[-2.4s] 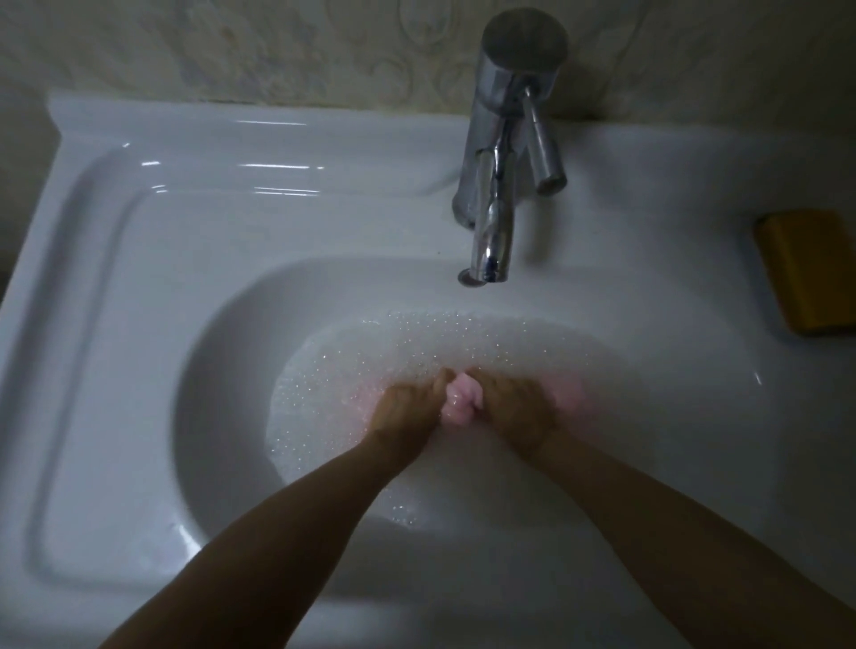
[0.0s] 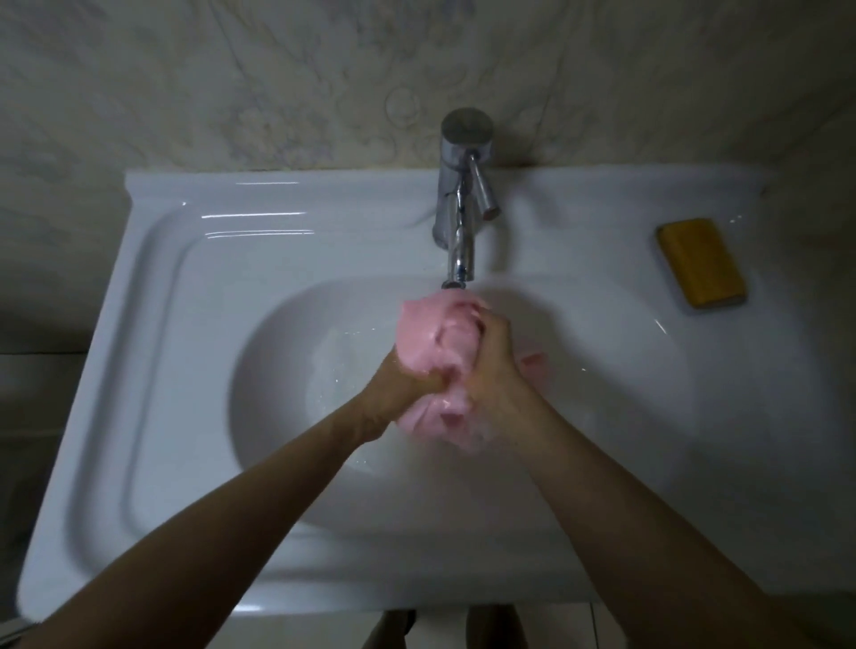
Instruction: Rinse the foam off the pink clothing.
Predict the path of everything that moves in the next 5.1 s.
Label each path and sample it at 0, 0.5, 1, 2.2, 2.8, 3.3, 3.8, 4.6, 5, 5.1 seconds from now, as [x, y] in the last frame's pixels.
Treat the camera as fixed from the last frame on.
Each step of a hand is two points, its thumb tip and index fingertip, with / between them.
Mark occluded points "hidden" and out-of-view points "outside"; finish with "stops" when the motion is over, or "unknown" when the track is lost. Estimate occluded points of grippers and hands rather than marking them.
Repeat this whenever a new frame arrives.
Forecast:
pink clothing: [444, 364] [379, 392] [373, 410] [386, 392] [425, 331] [440, 353] [372, 375] [311, 362] stops
left hand: [463, 378]/[457, 349] [379, 389]/[350, 351] [360, 431]/[351, 374] [401, 369]/[403, 351] [436, 340]/[422, 272] [452, 266]/[490, 311] [328, 315]/[352, 321] [274, 305]/[271, 313] stops
right hand: [461, 318]/[456, 314] [446, 417]/[449, 410] [445, 420]/[459, 422] [380, 336]/[368, 345] [440, 263]/[434, 268] [440, 280]/[434, 307] [432, 370]/[436, 380] [548, 458]/[542, 458] [544, 471]/[535, 467] [528, 472]/[519, 467]

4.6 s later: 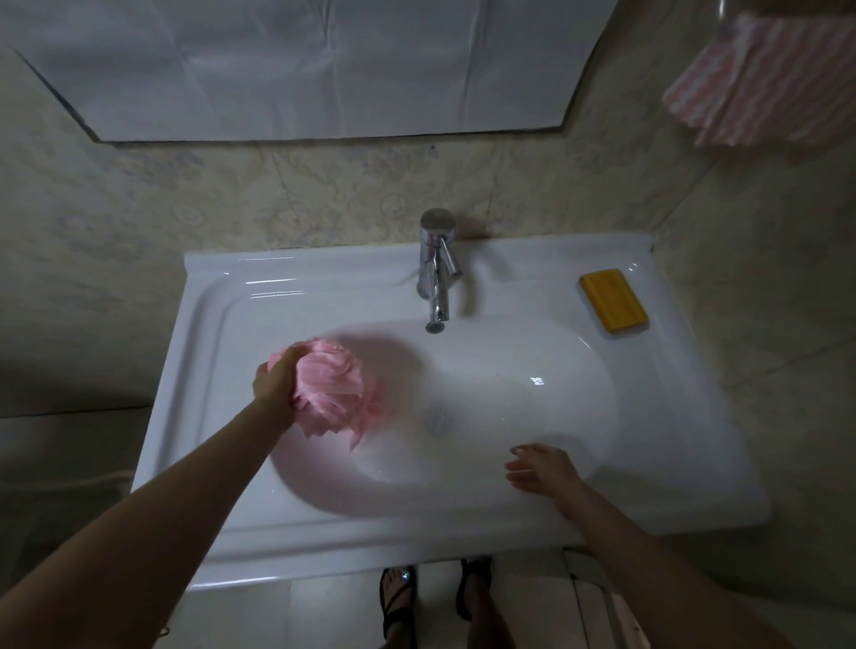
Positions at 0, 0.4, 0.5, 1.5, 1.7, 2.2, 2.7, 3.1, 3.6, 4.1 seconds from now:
pink clothing: [332, 389] [331, 390] [330, 391] [326, 387] [324, 388] [335, 393] [343, 400] [342, 400] [343, 400] [346, 411]
chrome faucet lever: [448, 258] [448, 258] [448, 258] [448, 258] [448, 258] [447, 257] [452, 257] [454, 259] [461, 234] [458, 239]
left hand: [308, 347]/[299, 355] [305, 346]/[300, 355] [305, 348]/[304, 354] [294, 350]/[302, 351] [292, 351]/[298, 352] [305, 352]/[303, 358] [310, 358]/[294, 371] [309, 357]/[294, 369] [311, 357]/[292, 371] [316, 370]/[300, 381]
right hand: [515, 456]/[511, 457] [513, 468]/[506, 467] [501, 470]/[494, 467] [442, 428]/[440, 422] [447, 420]/[444, 413] [449, 269]/[452, 234] [448, 268]/[444, 245] [447, 269]/[443, 246] [449, 241]/[442, 226] [468, 435]/[443, 411]

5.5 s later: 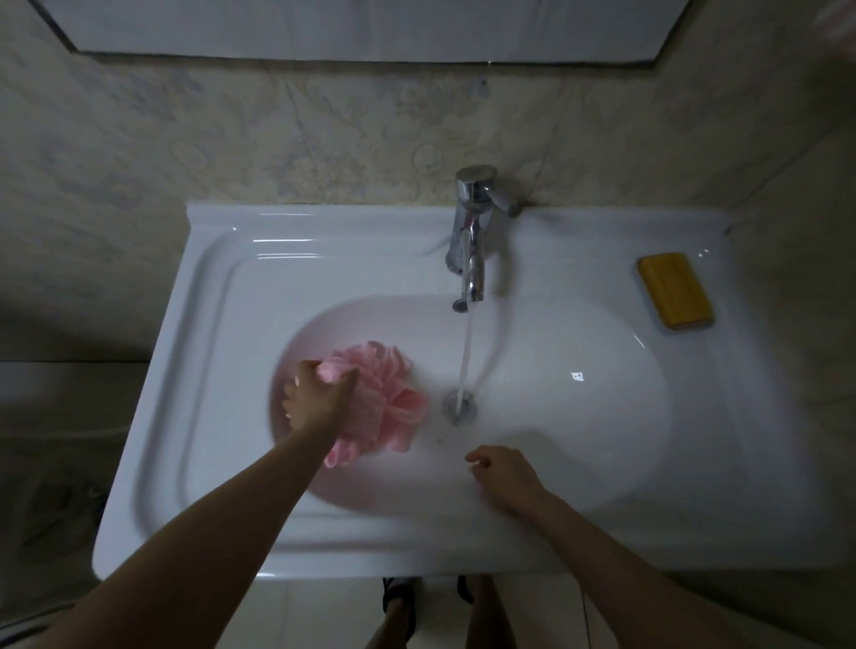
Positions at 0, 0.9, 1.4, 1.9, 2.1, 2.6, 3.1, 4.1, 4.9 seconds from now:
pink clothing: [369, 400] [369, 401] [367, 402] [360, 401] [361, 401] [366, 404] [369, 406] [380, 411] [391, 407]
chrome faucet lever: [502, 201] [451, 217] [453, 190] stops
left hand: [356, 369]/[321, 370] [359, 377]/[323, 371] [360, 376]/[325, 370] [359, 377]/[326, 368] [357, 379]/[326, 367] [369, 386]/[321, 374] [374, 411]/[331, 379] [376, 422]/[343, 386] [386, 374]/[375, 387]
right hand: [476, 464]/[466, 454] [447, 223]/[446, 215] [441, 196]/[444, 191] [440, 190]/[443, 190] [436, 187]/[435, 188] [508, 432]/[512, 418] [515, 468]/[512, 459] [509, 468]/[513, 477] [491, 454]/[478, 432]

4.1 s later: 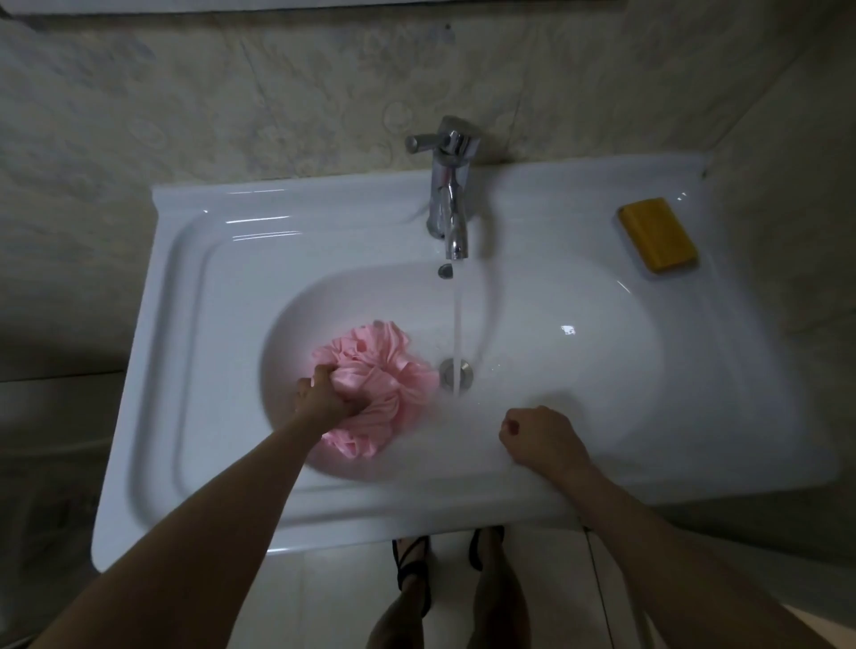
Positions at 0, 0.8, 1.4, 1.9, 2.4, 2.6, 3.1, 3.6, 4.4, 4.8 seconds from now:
pink clothing: [373, 387] [384, 381] [371, 379] [486, 379] [456, 353] [446, 322] [440, 358] [440, 393] [449, 404] [446, 373]
left hand: [371, 397]/[333, 366] [376, 347]/[366, 363] [362, 375]/[368, 371] [351, 346]/[340, 347] [456, 404]/[452, 393] [428, 310]/[412, 300] [425, 312]/[388, 295] [453, 449]/[419, 363] [448, 394]/[442, 392] [438, 417]/[429, 355]
right hand: [508, 427]/[512, 437] [489, 418]/[473, 398] [385, 416]/[388, 402] [560, 363]/[559, 338] [478, 313]/[470, 280] [525, 274]/[515, 221] [492, 385]/[488, 358] [446, 418]/[469, 337] [464, 390]/[457, 370] [480, 393]/[467, 327]

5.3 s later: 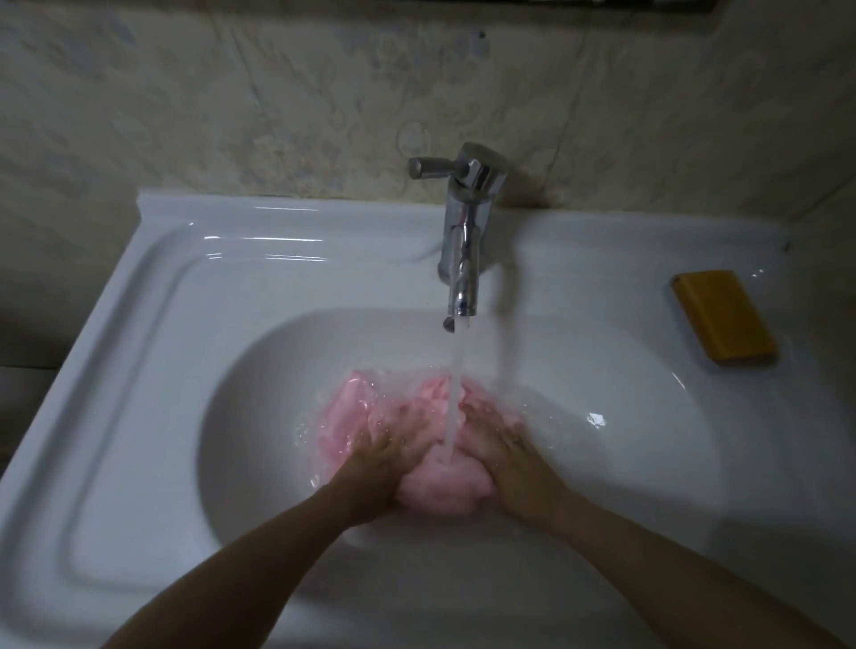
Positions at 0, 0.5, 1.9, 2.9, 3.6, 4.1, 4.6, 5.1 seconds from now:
pink clothing: [431, 448] [449, 473] [444, 453] [448, 452] [445, 452] [446, 451] [441, 458] [450, 444]
chrome faucet lever: [433, 169] [433, 169] [433, 169] [435, 169] [433, 170] [433, 168] [421, 199] [421, 199]
left hand: [390, 521]/[420, 456] [414, 416]/[415, 442] [420, 426]/[417, 407] [443, 157]/[418, 150] [433, 152]/[419, 158] [437, 155]/[418, 159] [398, 324]/[374, 299] [432, 494]/[428, 426]
right hand: [473, 477]/[453, 428] [499, 416]/[501, 445] [484, 502]/[462, 444] [551, 496]/[540, 484] [520, 452]/[511, 438] [514, 439]/[502, 427] [484, 538]/[475, 416] [455, 469]/[460, 415]

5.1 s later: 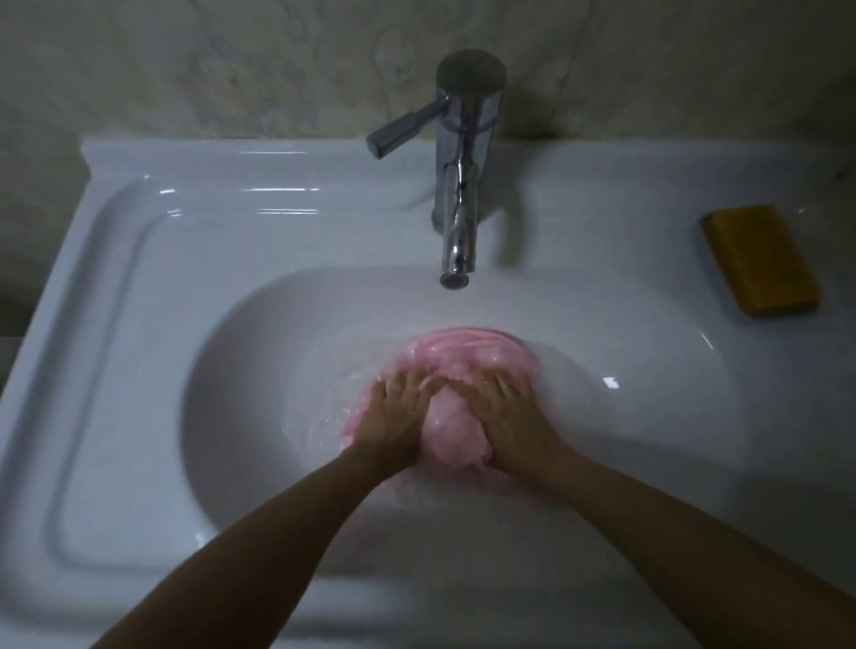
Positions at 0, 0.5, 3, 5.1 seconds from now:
left hand: [434, 457]/[428, 389] [431, 406]/[427, 374] [382, 354]/[395, 397] [391, 360]/[402, 405]
right hand: [457, 433]/[462, 377] [456, 391]/[454, 368] [488, 368]/[498, 392] [475, 364]/[486, 385]

